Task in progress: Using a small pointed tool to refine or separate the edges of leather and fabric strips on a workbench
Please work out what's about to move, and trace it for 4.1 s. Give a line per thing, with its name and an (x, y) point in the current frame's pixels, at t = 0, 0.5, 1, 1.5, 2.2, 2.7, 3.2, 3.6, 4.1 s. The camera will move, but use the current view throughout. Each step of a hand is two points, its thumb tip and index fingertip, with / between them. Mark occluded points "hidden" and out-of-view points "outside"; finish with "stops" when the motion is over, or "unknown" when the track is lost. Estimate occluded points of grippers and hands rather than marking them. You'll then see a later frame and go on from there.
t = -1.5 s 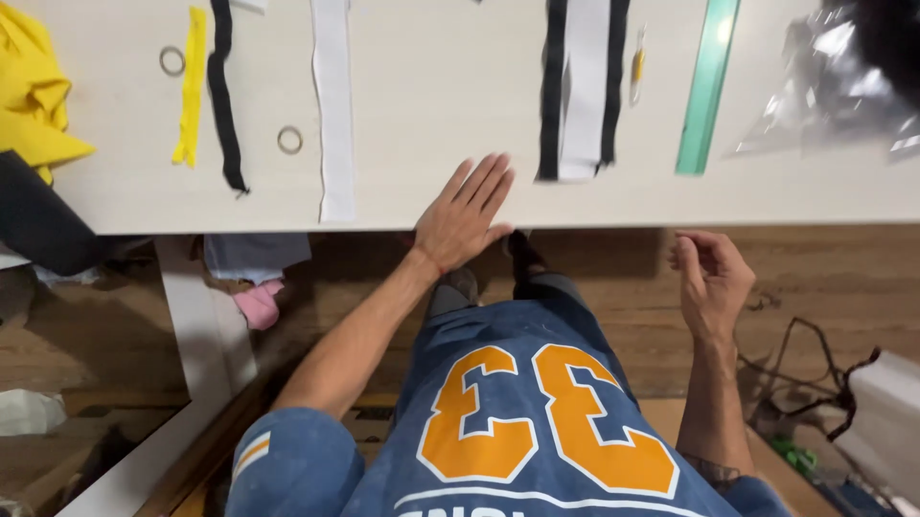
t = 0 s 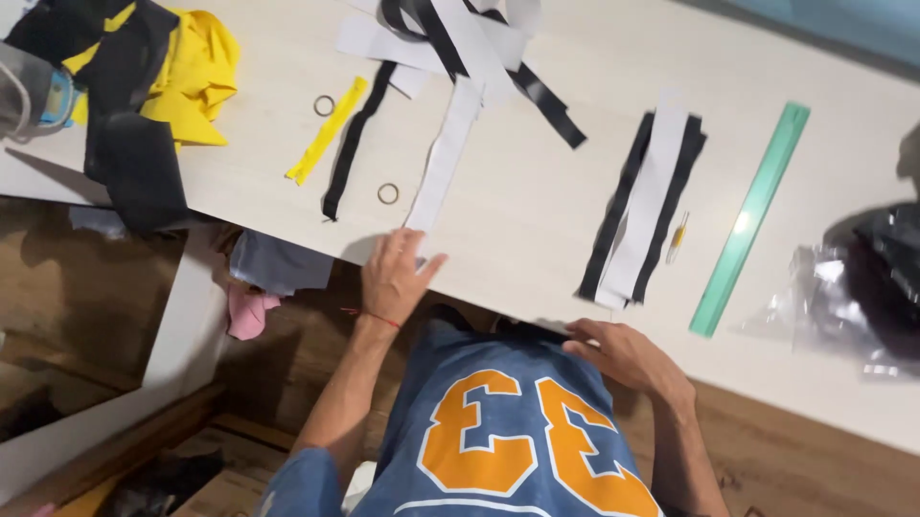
white fabric strip: (443, 155) (469, 202) (671, 171) (665, 199) (668, 89) (650, 57) (653, 37) stops
stack of black and white strips: (643, 205) (643, 205) (643, 205) (647, 206) (653, 99) (642, 68) (649, 47) stops
yellow-handled seam ripper: (677, 237) (677, 237) (677, 237) (677, 237) (708, 220) (672, 235) (701, 137) (696, 130) (696, 130)
yellow zipper strip: (326, 131) (326, 131) (326, 131) (326, 131) (326, 131) (326, 131) (326, 131) (340, 117) (350, 31)
black zipper strip: (352, 139) (352, 139) (352, 139) (352, 139) (352, 139) (352, 139) (352, 139) (360, 119) (353, 52)
glossy black leather strip: (546, 101) (546, 101) (546, 101) (546, 101) (546, 101) (546, 101) (546, 101) (546, 101) (560, 84)
left hand: (445, 258)/(423, 237) (480, 289)/(467, 254) (622, 270)/(645, 271) (620, 313)/(650, 267) (712, 202)/(708, 140) (687, 159)/(708, 129) (511, 149)/(512, 135) (362, 165)/(360, 135) (334, 78)/(351, 53)
right hand: (569, 345)/(566, 336) (478, 233)/(478, 208) (668, 157)/(690, 134) (677, 182)/(705, 159) (702, 231)/(711, 219) (680, 253)/(674, 233) (699, 144)/(710, 132) (585, 155)/(594, 131) (539, 121)/(566, 102)

